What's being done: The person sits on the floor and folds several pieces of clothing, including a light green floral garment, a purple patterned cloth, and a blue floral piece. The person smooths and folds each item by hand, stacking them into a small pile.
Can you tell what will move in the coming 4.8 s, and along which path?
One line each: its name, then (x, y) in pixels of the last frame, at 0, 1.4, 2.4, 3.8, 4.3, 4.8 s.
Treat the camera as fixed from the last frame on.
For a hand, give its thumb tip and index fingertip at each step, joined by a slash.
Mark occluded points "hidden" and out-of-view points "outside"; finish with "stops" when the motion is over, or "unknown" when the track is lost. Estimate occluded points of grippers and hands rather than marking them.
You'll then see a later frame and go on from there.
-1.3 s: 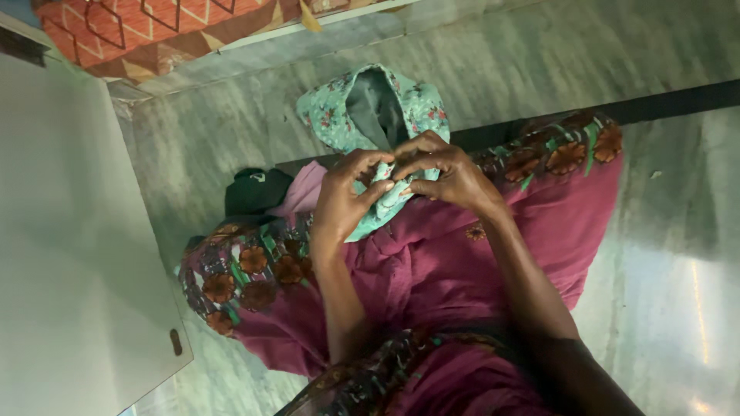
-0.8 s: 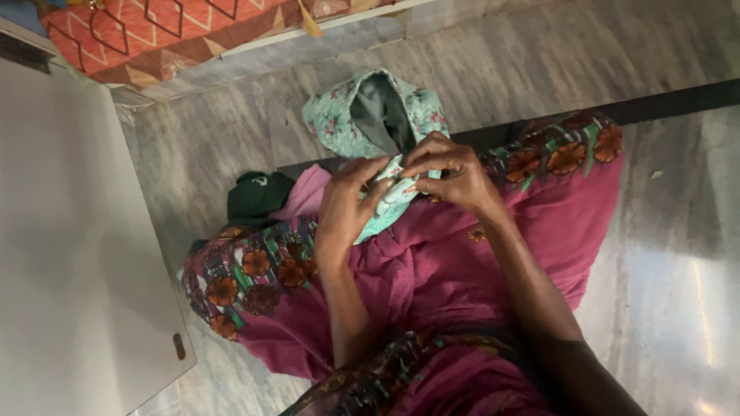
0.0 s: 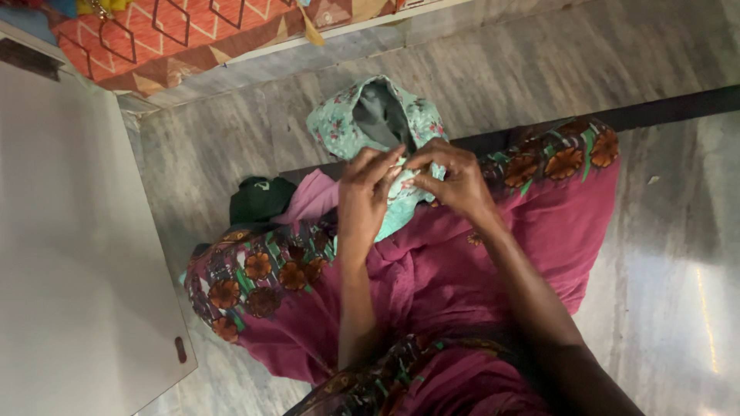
light green floral blouse: (382, 139) (462, 53) (498, 45) (335, 112) (371, 146) (385, 144)
left hand: (394, 172)/(401, 144) (380, 130)/(371, 115) (486, 196)/(471, 157) (224, 181)/(239, 155) (324, 162)/(326, 150) (391, 107)/(378, 80)
right hand: (408, 181)/(409, 164) outside outside (464, 98)/(460, 75) (441, 214)/(434, 206) (436, 211)/(437, 200)

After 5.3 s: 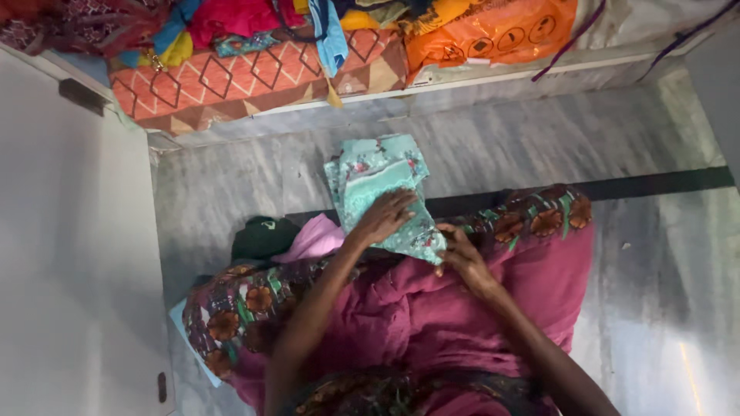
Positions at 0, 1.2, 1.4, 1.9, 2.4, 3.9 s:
light green floral blouse: (382, 191) (377, 159) (368, 171) (384, 156) (484, 120) (438, 171)
purple gold-patterned cloth: (379, 194) (379, 194) (379, 194) (379, 194) (379, 194) (349, 194)
left hand: (416, 216)/(418, 198) (352, 173)/(348, 164) (346, 174)/(347, 169) (328, 158)/(323, 152) (371, 197)/(364, 185) (374, 161)/(365, 158)
right hand: (438, 252)/(432, 236) (372, 201)/(365, 160) (387, 199)/(378, 157) (414, 163)/(410, 139) (487, 153)/(492, 124) (391, 200)/(392, 192)

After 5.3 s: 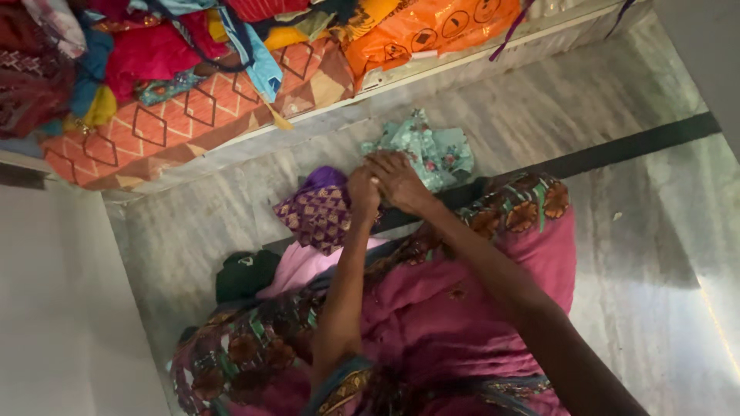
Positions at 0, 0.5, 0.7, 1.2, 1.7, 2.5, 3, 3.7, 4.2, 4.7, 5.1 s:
light green floral blouse: (428, 154) (412, 164) (414, 162) (418, 168) (402, 170) (391, 173) (386, 174) (408, 193) stops
purple gold-patterned cloth: (318, 211) (318, 211) (318, 211) (318, 211) (318, 211) (318, 211) (318, 211) (318, 211) (316, 211) (305, 203) (348, 186)
left hand: (377, 163)/(376, 160) (383, 168)/(371, 163) (389, 171)/(384, 162) (393, 166)/(390, 156) (381, 167)/(350, 155) (372, 170)/(345, 156) (433, 171)/(412, 148) (362, 201)/(330, 181) (356, 219)/(338, 193) (274, 232)/(276, 216) (357, 207)/(339, 189)
right hand: (380, 183)/(372, 159) (411, 155)/(427, 131) (412, 142)/(443, 118) (441, 151)/(469, 128) (439, 153)/(458, 126) (409, 152)/(419, 127) (413, 151)/(428, 124) (416, 147)/(431, 124) (407, 161)/(416, 140) (416, 154)/(401, 161) (411, 182)/(384, 173)

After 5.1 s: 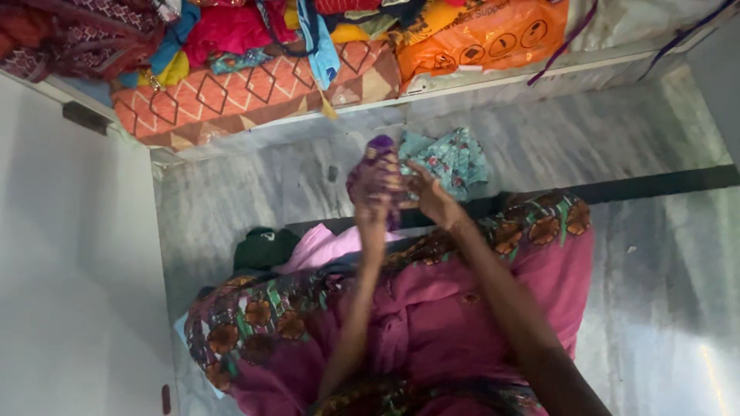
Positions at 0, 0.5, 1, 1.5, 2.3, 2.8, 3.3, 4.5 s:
purple gold-patterned cloth: (377, 179) (413, 184) (412, 188) (416, 188) (428, 174) (430, 168) (355, 164) (355, 164)
left hand: (385, 198)/(370, 180) (402, 186)/(370, 158) (400, 151)/(395, 144) (395, 152)/(380, 144) (406, 166)/(382, 144) (427, 170)/(414, 147) (382, 186)/(364, 164) (378, 148)/(370, 133)
right hand: (438, 184)/(413, 173) (455, 178)/(434, 174) (467, 176)/(431, 171) (430, 188)/(425, 180) (450, 163)/(475, 142) (413, 177)/(416, 149) (425, 158)/(435, 132) (377, 152)/(375, 134)

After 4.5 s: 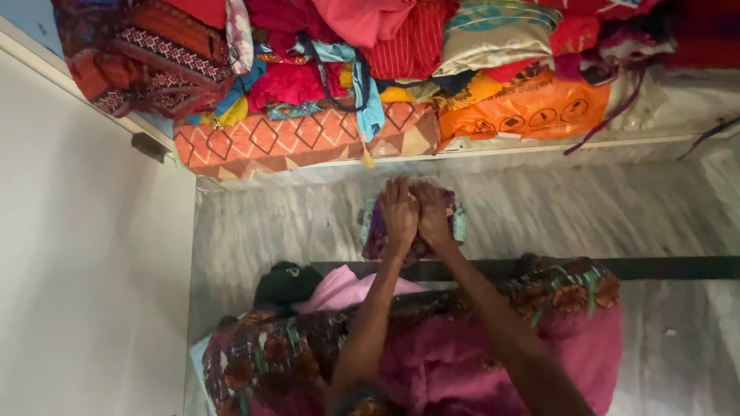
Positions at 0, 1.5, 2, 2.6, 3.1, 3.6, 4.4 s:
blue floral blouse with red band: (295, 110) (295, 110) (295, 110) (304, 91) (318, 113) (358, 186) (329, 233)
left hand: (413, 202)/(407, 187) (287, 99)/(280, 88) (291, 95)/(274, 85) (295, 80)/(292, 75) (320, 125)/(316, 122) (397, 237)/(397, 234) (377, 263)/(352, 245)
right hand: (411, 205)/(411, 188) (418, 226)/(424, 204) (418, 226)/(425, 204) (416, 225)/(423, 202) (417, 225)/(425, 201) (402, 216)/(408, 195) (401, 249)/(398, 235)

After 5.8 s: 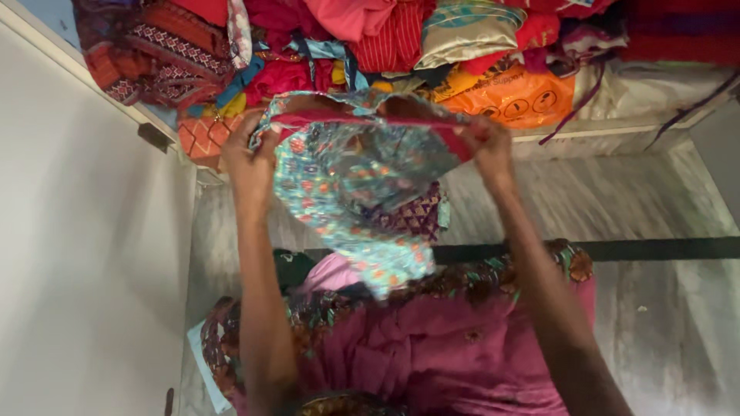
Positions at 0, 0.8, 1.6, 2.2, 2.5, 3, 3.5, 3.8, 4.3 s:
blue floral blouse with red band: (358, 179) (411, 174) (405, 178) (394, 192) (410, 186) (427, 196) (426, 156) (404, 127) (407, 212)
left hand: (278, 133)/(275, 118) (309, 170)/(292, 112) (281, 140)/(283, 142) (398, 155)/(384, 136) (406, 169)/(401, 147) (416, 219)/(401, 182) (415, 206)/(394, 187) (350, 186)/(350, 170) (342, 231)/(349, 229)
right hand: (459, 131)/(460, 129) (555, 78)/(549, 80) (524, 102)/(519, 101) (414, 166)/(408, 125) (411, 163)/(409, 129) (452, 136)/(460, 128) (445, 100)/(456, 88) (502, 96)/(516, 89) (466, 226)/(465, 223)

